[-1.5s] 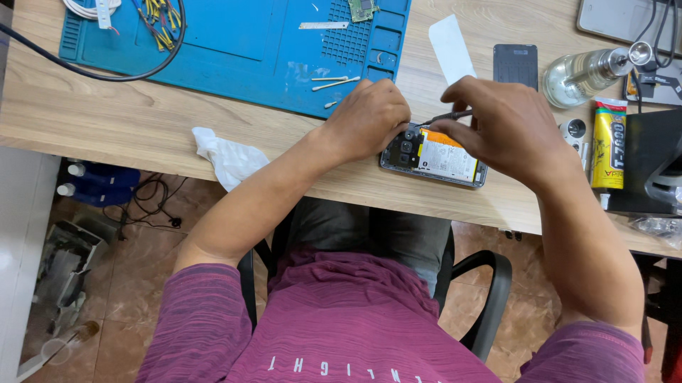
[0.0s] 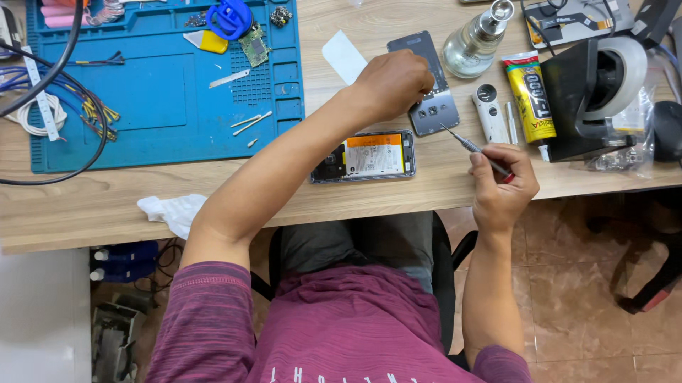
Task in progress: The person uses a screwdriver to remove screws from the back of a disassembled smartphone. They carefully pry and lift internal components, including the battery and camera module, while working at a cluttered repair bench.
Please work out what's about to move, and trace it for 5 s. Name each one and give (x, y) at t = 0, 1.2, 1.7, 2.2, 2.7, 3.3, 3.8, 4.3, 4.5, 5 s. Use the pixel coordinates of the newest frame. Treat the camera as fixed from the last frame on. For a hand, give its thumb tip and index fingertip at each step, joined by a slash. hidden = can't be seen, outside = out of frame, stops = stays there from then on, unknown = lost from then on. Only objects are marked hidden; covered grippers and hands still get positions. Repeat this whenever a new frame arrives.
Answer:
precision screwdriver with red cap: (482, 155) (472, 158) (473, 159) (472, 160) (471, 159) (474, 158) (477, 159) (476, 156) (415, 142) (323, 130)
left hand: (411, 88)/(408, 97) (323, 146)/(345, 130) (329, 142)/(357, 105) (332, 139)/(351, 127) (342, 139)/(347, 145) (355, 107)/(374, 109) (410, 80)/(428, 75) (389, 75)/(393, 76) (314, 109)/(309, 110) (304, 159)/(298, 140)
right hand: (477, 150)/(487, 151) (471, 154)/(481, 157) (471, 155)/(481, 157) (473, 157)/(482, 158) (472, 157)/(482, 158) (474, 157)/(483, 157) (477, 158)/(486, 157) (473, 155)/(481, 152) (413, 141)/(416, 134) (324, 131)/(323, 129)

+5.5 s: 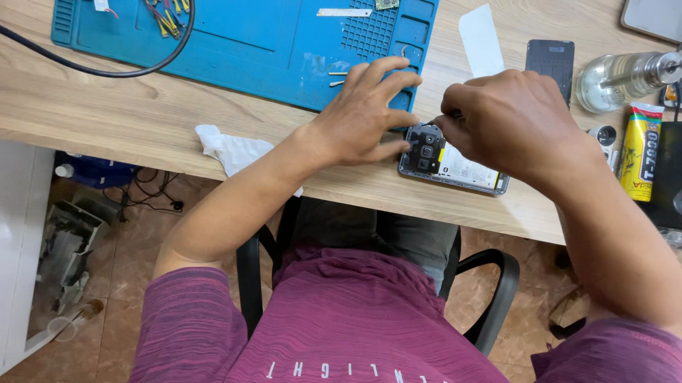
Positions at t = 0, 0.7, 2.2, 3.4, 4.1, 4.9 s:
precision screwdriver with red cap: (450, 116) hidden (452, 119) (461, 120) (465, 125) (463, 127)
right hand: (446, 119)/(458, 117) (440, 122)/(451, 112) (446, 139)/(438, 98) (452, 134)/(450, 106) (461, 128)/(472, 122) (459, 133)/(468, 126)

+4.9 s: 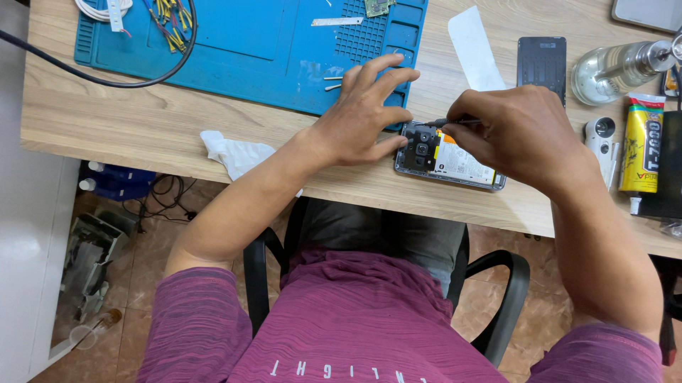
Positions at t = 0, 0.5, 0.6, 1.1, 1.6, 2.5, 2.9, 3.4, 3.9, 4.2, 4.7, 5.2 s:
precision screwdriver with red cap: (452, 122) (439, 115) (441, 114) (447, 116) (445, 114) (437, 116) (430, 116) (426, 116) stops
left hand: (405, 143)/(405, 125) (405, 144)/(406, 126) (404, 144)/(406, 125) (404, 143)/(407, 127) (409, 143)/(409, 121) (401, 127)/(382, 124) (399, 131)/(381, 126) (400, 130)/(380, 127) (406, 105)/(388, 106) (396, 93)/(388, 98) (384, 97)/(396, 99) (386, 103)/(401, 101)
right hand: (448, 128)/(457, 121) (440, 114)/(454, 118) (442, 116)/(450, 115) (442, 119)/(447, 114) (438, 118)/(443, 114) (433, 119)/(434, 119) (421, 122)/(434, 115) (418, 124)/(440, 110) (418, 125)/(418, 110) (418, 119)/(422, 103) (422, 124)/(421, 95) (423, 124)/(425, 98)

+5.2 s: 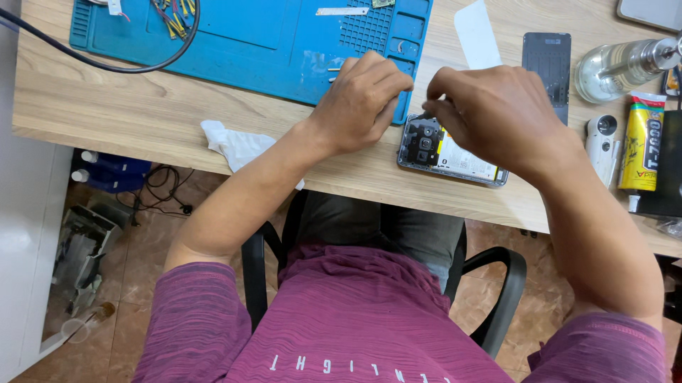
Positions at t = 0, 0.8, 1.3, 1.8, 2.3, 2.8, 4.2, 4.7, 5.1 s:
precision screwdriver with red cap: (430, 113) (444, 113) (449, 113) (458, 113) (456, 135) hidden hidden hidden (423, 128)
left hand: (392, 96)/(407, 94) (401, 104)/(408, 101) (396, 106)/(411, 99) (406, 117)/(411, 109) (409, 113)/(406, 113) (405, 112)/(403, 121) (407, 111)/(394, 120) (403, 114)/(401, 121) (405, 113)/(407, 115)
right hand: (428, 118)/(432, 92) (434, 123)/(435, 92) (439, 122)/(446, 99) (452, 116)/(459, 115) (445, 134)/(447, 134) (422, 143)/(438, 126) (418, 128)/(433, 125) (422, 130)/(430, 110) (430, 144)/(416, 111)

